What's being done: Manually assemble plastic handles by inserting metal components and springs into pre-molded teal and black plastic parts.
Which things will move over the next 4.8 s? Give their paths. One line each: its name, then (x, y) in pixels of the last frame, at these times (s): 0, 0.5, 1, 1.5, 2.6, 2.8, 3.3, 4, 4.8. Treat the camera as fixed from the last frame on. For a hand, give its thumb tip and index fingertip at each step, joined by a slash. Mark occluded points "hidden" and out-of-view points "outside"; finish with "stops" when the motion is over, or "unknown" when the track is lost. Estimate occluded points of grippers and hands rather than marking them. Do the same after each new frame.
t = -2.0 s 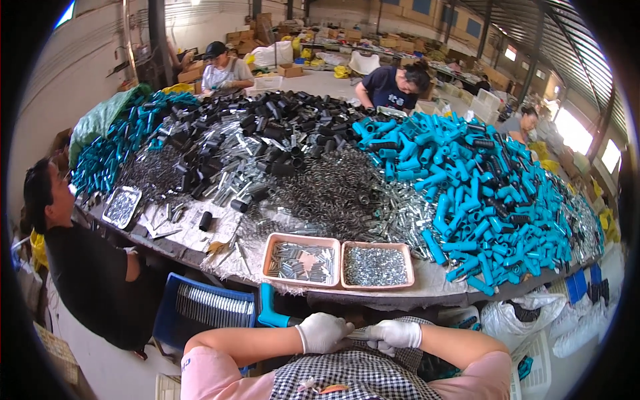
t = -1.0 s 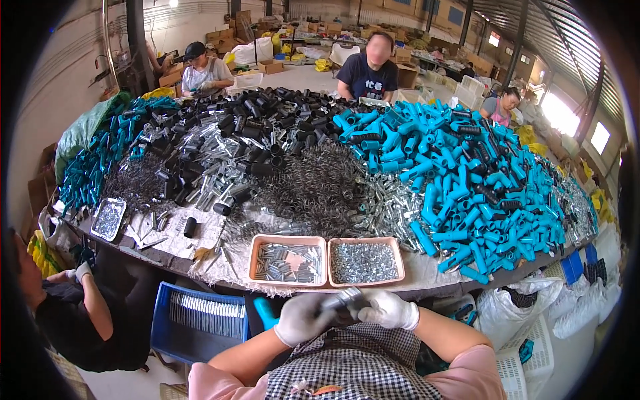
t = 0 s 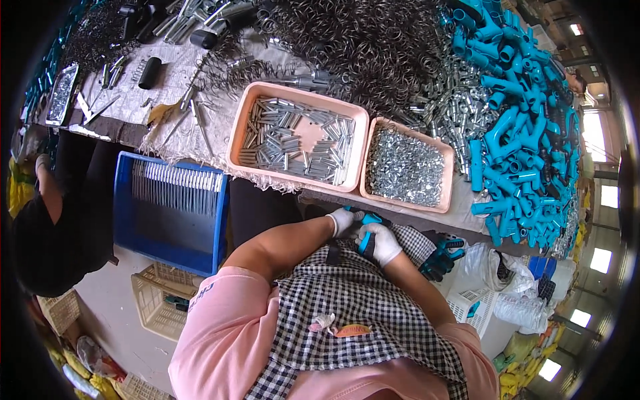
teal pistol-shaped handle with black grip: (368, 230) (347, 233) hidden hidden hidden hidden hidden hidden (355, 239)
left hand: (363, 214)/(367, 219) (349, 202)/(361, 206) (354, 199)/(349, 192) (342, 211)/(335, 211) (337, 211)/(329, 210) (345, 221)/(337, 218) (341, 215)/(334, 209) (342, 210)/(333, 206) (319, 179)/(340, 186)
right hand: (365, 226)/(362, 230) (349, 214)/(347, 217) (293, 198)/(296, 194) (286, 202)/(288, 197) (270, 202)/(272, 198) (222, 214)/(226, 210) (224, 217)/(228, 213) (314, 199)/(313, 195) (369, 254)/(357, 234)

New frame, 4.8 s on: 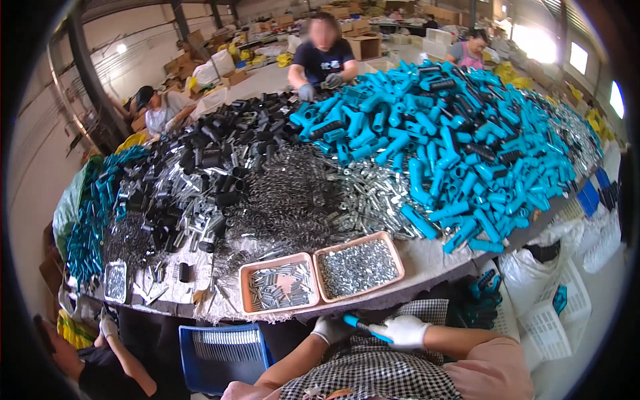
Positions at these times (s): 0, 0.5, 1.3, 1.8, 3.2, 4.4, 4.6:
teal pistol-shaped handle with black grip: (378, 333) (455, 328) hidden hidden hidden hidden hidden
left hand: (333, 306)/(351, 303) (367, 305)/(389, 307) (363, 330)/(363, 333) (387, 331)/(387, 329) (230, 227)/(225, 227) (188, 250)/(192, 255) (252, 289)/(256, 300)
right hand: (387, 337)/(370, 328) (462, 336)/(449, 321) (453, 309)/(454, 306) (458, 313)/(460, 307) (385, 276)/(385, 272) (350, 283)/(349, 274) (319, 307)/(317, 289)

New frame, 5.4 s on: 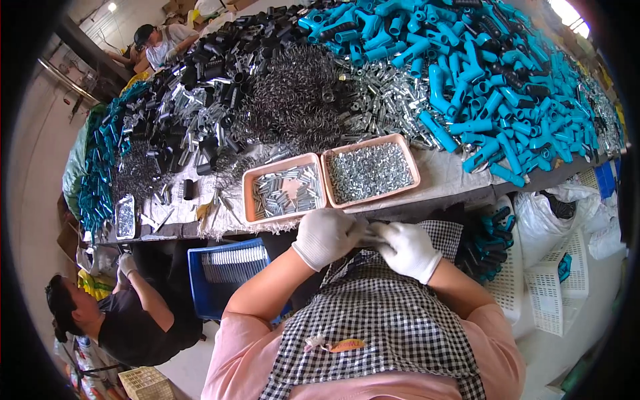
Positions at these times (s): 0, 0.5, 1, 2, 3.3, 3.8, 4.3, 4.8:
slotted metal body: (372, 237) (403, 239) (424, 195) (371, 246) (333, 243) (342, 246) (364, 241) (365, 246)
thin metal rod: hidden hidden hidden hidden hidden (231, 248) (296, 230) (318, 239)
left hand: (365, 226)/(351, 233) (353, 151)/(350, 138) (345, 140)/(342, 139) (366, 260)/(368, 245) (271, 250)/(267, 254) (239, 249)/(240, 251) (280, 220)/(276, 213) (306, 229)/(305, 230)
right hand: (377, 246)/(372, 229) (406, 250)/(386, 232) (441, 205)/(418, 200) (371, 256)/(359, 225) (338, 257)/(336, 242) (347, 260)/(346, 240) (369, 255)/(372, 236) (368, 257)/(371, 238)

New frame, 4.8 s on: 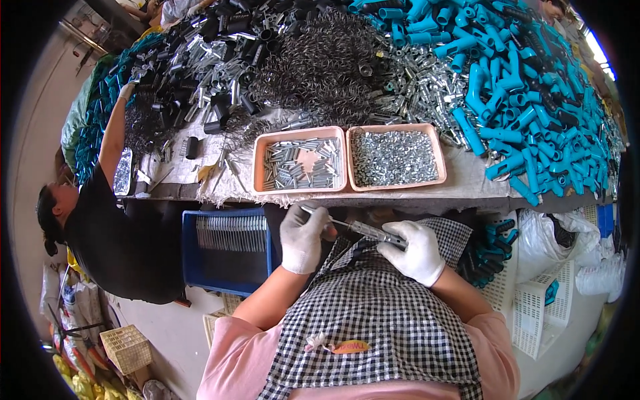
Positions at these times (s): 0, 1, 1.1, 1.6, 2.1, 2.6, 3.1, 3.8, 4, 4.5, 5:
straight teal plastic sleeve: (468, 132) (468, 132) (468, 132) (468, 132) (468, 132) (468, 132) (468, 132) (468, 132) (464, 137) (387, 188) (320, 182)
slotted metal body: (379, 235) (382, 237) (383, 236) (389, 235) (379, 237) (388, 245) (396, 242) (450, 223) (455, 226) (433, 226) (401, 228)
thin metal rod: (331, 220) (345, 223) (347, 221) hidden hidden hidden hidden hidden hidden hidden hidden
left hand: (319, 208)/(318, 209) (334, 216)/(345, 218) (337, 215)/(349, 216) (349, 211)/(358, 213) (355, 213)/(360, 211) (355, 232)/(365, 218) (368, 235)/(369, 216) (458, 147)/(464, 129) (451, 131)/(459, 122) (370, 197)/(386, 176) (317, 201)/(321, 196)
right hand: (381, 247)/(387, 228) (383, 252)/(387, 233) (384, 250)/(389, 231) (389, 250)/(395, 227) (393, 243)/(384, 248) (388, 257)/(394, 236) (395, 252)/(404, 234) (442, 241)/(451, 221) (448, 241)/(458, 221) (432, 239)/(441, 223) (413, 243)/(400, 226)

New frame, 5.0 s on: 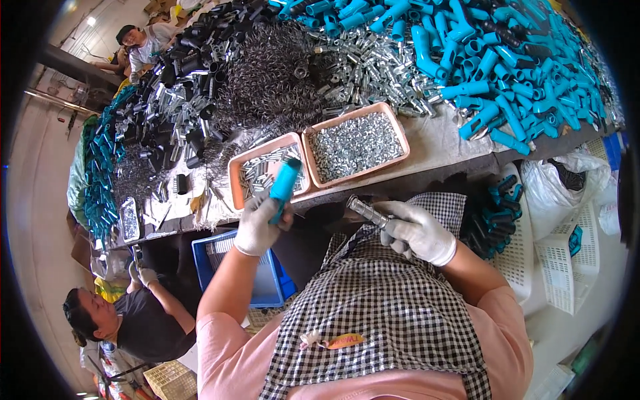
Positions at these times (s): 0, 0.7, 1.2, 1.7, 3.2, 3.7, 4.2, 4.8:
straight teal plastic sleeve: (283, 189) (330, 205) (322, 207) (315, 207) (315, 223) (311, 225) (331, 236) (345, 241)
slotted metal body: (373, 215) (385, 237) (377, 241) (368, 239) (379, 226) (377, 226) (374, 232) hidden
left hand: (284, 208)/(290, 201) (352, 220)/(358, 216) (344, 223)/(346, 223) (338, 221)/(338, 229) (305, 239)/(305, 212) (304, 242)/(302, 213) (319, 251)/(321, 222) (335, 255)/(337, 231)
right hand: (386, 227)/(373, 213) (395, 234)/(375, 234) (386, 239)/(367, 234) (382, 240)/(360, 233) (387, 238)/(386, 216) (382, 238)/(381, 217) (366, 244)/(366, 221) (342, 259)/(342, 230)

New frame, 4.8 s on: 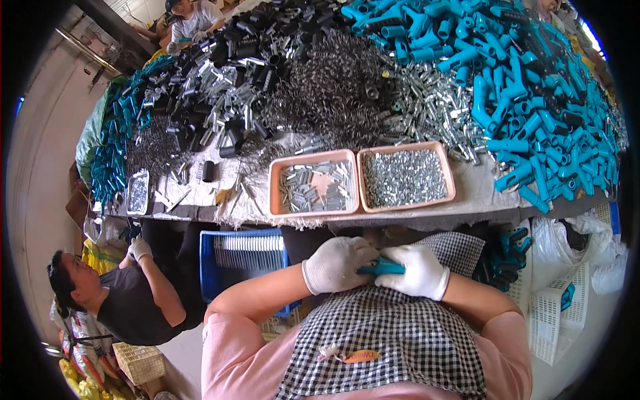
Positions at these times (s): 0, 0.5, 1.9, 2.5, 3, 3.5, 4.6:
straight teal plastic sleeve: (382, 267) (393, 247) (392, 279) (405, 267) (434, 269) (489, 203) (422, 267)
left hand: (369, 278)/(375, 256) (327, 177)/(339, 162) (380, 280)/(379, 266) (397, 278)/(393, 260) (415, 274)/(435, 249) (424, 264)/(428, 247) (413, 281)/(401, 267)
right hand: (376, 284)/(380, 255) (395, 264)/(404, 248) (386, 289)/(396, 267) (403, 282)/(410, 261) (439, 279)/(429, 263) (486, 228)/(503, 200) (434, 279)/(435, 257)

